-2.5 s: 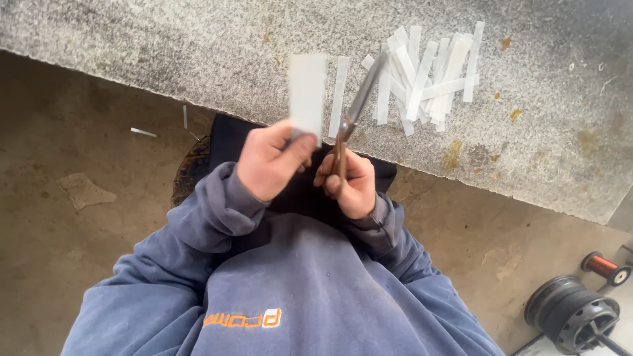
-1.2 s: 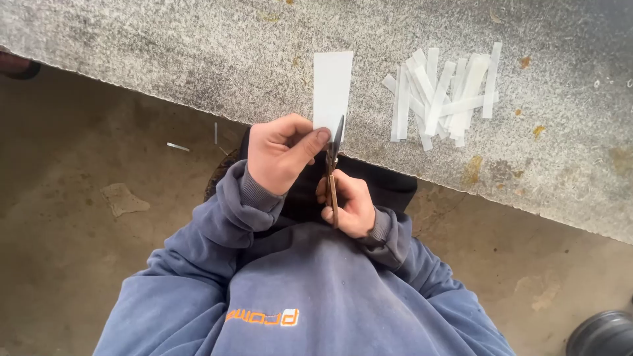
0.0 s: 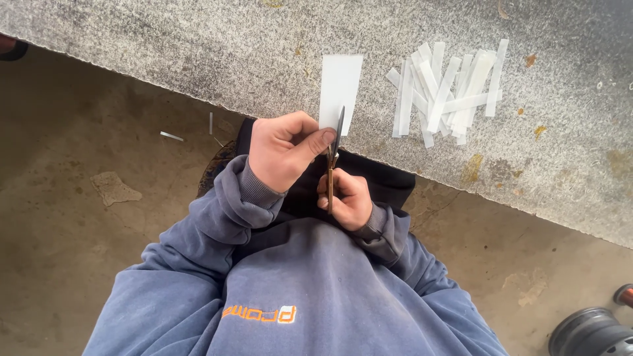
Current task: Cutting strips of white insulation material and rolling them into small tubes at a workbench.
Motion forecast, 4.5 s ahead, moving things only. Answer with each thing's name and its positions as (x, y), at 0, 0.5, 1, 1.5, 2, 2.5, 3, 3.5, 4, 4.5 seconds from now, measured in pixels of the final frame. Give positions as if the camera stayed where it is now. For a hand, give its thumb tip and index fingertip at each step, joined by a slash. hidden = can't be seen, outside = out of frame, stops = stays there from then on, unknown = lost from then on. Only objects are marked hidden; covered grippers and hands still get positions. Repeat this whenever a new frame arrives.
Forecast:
copper-handled scissors: (332, 158) (337, 156) (344, 155) (352, 139) (318, 162) (314, 158) (313, 158) (314, 159) (317, 161) (320, 161)
white insulation sheet: (339, 95) (346, 106) (352, 118) (347, 115) (307, 81) (309, 84) (304, 88) (307, 94) (312, 110) (317, 120)
left hand: (331, 132)/(323, 139) (336, 142)/(328, 147) (340, 154)/(330, 159) (338, 153)/(333, 156) (303, 122)/(304, 124) (306, 130)/(302, 133) (303, 133)/(301, 135) (304, 138)/(302, 140) (309, 151)/(306, 152) (315, 161)/(312, 161)
right hand: (317, 197)/(323, 190) (322, 195)/(326, 188) (324, 192)/(328, 186) (333, 176)/(334, 181) (311, 211)/(315, 192) (309, 205)/(314, 192) (310, 203)/(315, 196) (310, 203)/(316, 196) (312, 202)/(317, 197) (315, 200)/(321, 196)

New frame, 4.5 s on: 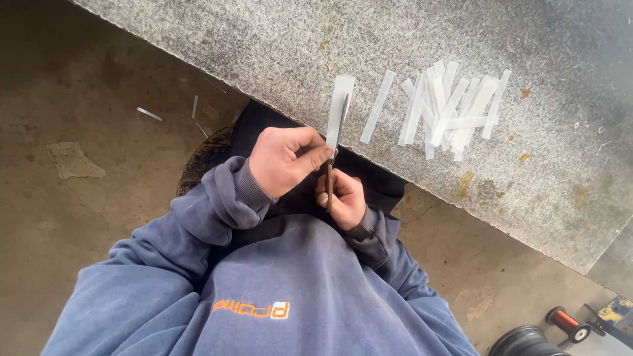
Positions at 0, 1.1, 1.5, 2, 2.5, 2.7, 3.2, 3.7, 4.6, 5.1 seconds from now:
copper-handled scissors: (332, 154) (301, 132) (481, 100) (554, 150) (558, 160) stops
white insulation sheet: (338, 113) (175, 134) (344, 70) (474, 112) hidden hidden hidden hidden hidden hidden
bunch of white insulation strips: (453, 109) (453, 109) (453, 109) (453, 109) (622, 145) (631, 151) (612, 156) (623, 114) (551, 115) (551, 115)
white insulation strip: (377, 107) (377, 107) (377, 107) (430, 92) hidden hidden hidden hidden hidden hidden
white insulation strip: hidden hidden hidden hidden hidden hidden hidden hidden (538, 48) (379, 114)
white insulation strip: hidden hidden hidden hidden hidden hidden hidden outside (552, 74) (530, 86)
white insulation strip: hidden hidden hidden hidden hidden hidden hidden hidden (522, 101) (560, 93)
white insulation strip: hidden hidden hidden hidden hidden hidden hidden hidden (506, 111) (556, 109)
left hand: (330, 152)/(326, 152) (196, 170)/(198, 172) (322, 122)/(306, 122) (434, 131)/(454, 124) (547, 148)/(578, 145) (564, 122)/(597, 122) (583, 131)/outside outside (508, 71)/(565, 25) (352, 140)/(383, 107)
right hand: (317, 193)/(322, 190) (278, 208)/(272, 202) (469, 153)/(479, 151) (584, 193)/(589, 194) (559, 159)/(630, 141) (561, 165)/outside (590, 169)/outside (614, 145)/outside (547, 115)/(589, 93) (461, 140)/(526, 97)

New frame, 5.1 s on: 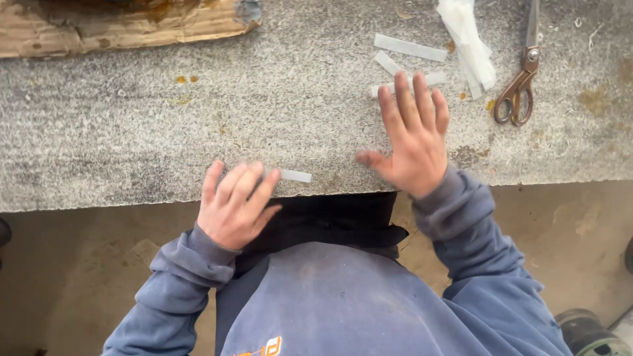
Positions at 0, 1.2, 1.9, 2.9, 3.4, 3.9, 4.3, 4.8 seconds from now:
white insulation strip: (280, 173) (289, 202) (292, 204) (323, 196) (283, 188) (310, 184) (300, 187) (309, 190)
white insulation strip: (398, 73) (354, 96) stops
white insulation strip: (408, 85) (378, 93) (378, 93) (378, 93) (378, 93) (378, 93) (378, 93) hidden
left hand: (275, 203)/(274, 170) (292, 210)/(288, 194) (273, 210)/(275, 201) (313, 203)/(309, 184) (267, 199)/(266, 195) (309, 195)/(305, 185) (299, 192)/(294, 167) (300, 201)/(302, 182)
right hand: (354, 154)/(382, 87) (304, 205)/(299, 193) (308, 202)/(301, 193) (340, 201)/(346, 195) (361, 170)/(364, 175) (314, 187)/(311, 177) (317, 191)/(310, 183) (318, 194)/(316, 180)

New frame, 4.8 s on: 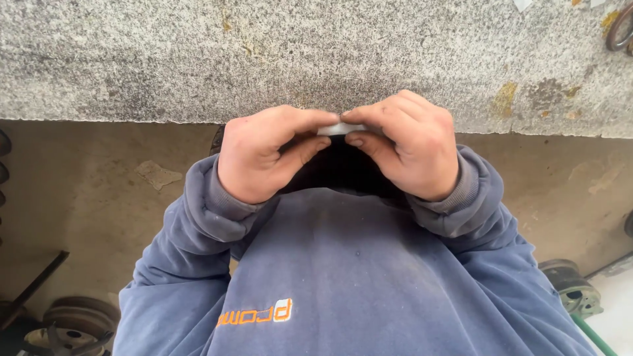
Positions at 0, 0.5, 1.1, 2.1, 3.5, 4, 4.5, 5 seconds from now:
white insulation strip: (340, 129) (334, 130) (329, 131) (336, 129) (315, 130) (318, 125) stops
left hand: (327, 143)/(332, 117) (326, 139)/(326, 123) (320, 137)/(321, 128) (329, 137)/(327, 120) (307, 136)/(307, 130) unknown
right hand: (351, 135)/(351, 115) (341, 133)/(341, 117) (344, 131)/(338, 122) (343, 131)/(346, 115) (339, 135)/(332, 126) (343, 125)/(330, 122) (334, 126)/(328, 117) (345, 129)/(336, 115)

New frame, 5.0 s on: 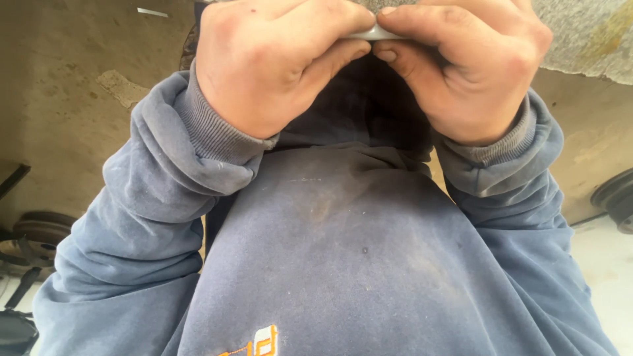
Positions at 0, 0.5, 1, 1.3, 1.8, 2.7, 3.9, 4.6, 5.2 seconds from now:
white insulation strip: (374, 34) (379, 37) (392, 60) (403, 87) (404, 143) (389, 114) (365, 104) (372, 104) (362, 115)
left hand: (345, 52)/(352, 29) (342, 45)/(352, 39) (336, 62)/(350, 52) (386, 92)/(405, 53) (387, 122)/(375, 119) (371, 128)/(370, 106) (354, 111)/(358, 88) (364, 115)/(360, 92) (359, 125)/(353, 108)
right hand: (401, 51)/(399, 22) (407, 51)/(401, 31) (414, 63)/(430, 45) (396, 88)/(411, 69) (416, 153)/(423, 134) (402, 120)/(420, 87) (367, 106)/(381, 93) (369, 109)/(384, 89) (361, 117)/(369, 104)

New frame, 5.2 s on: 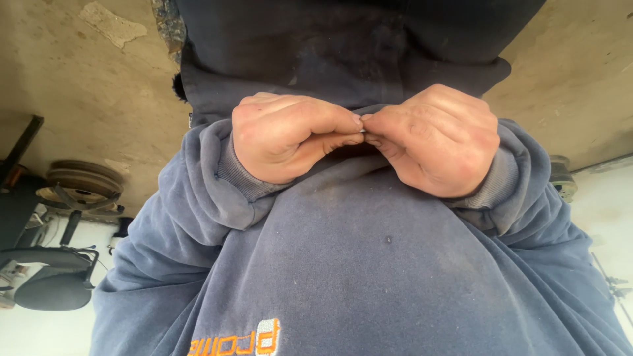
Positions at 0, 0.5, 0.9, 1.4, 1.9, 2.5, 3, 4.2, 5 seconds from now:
white insulation strip: (363, 130) (360, 130) (360, 117) (350, 107) (352, 111) (356, 115) (362, 113) (419, 164) hidden
left hand: (360, 139)/(352, 123) (354, 133)/(349, 129) (351, 124)/(344, 103) (345, 114)/(344, 95) (347, 114)/(344, 104) (350, 130)/(347, 106) (350, 123)/(349, 109) (388, 180)/(401, 173) unknown
right hand: (363, 129)/(370, 120) (362, 134)/(365, 123) (363, 121)/(375, 105) (361, 106)/(363, 94) (356, 110)/(361, 99) (367, 116)/(369, 102) (367, 112)/(378, 104) (460, 168)/(446, 152) unknown

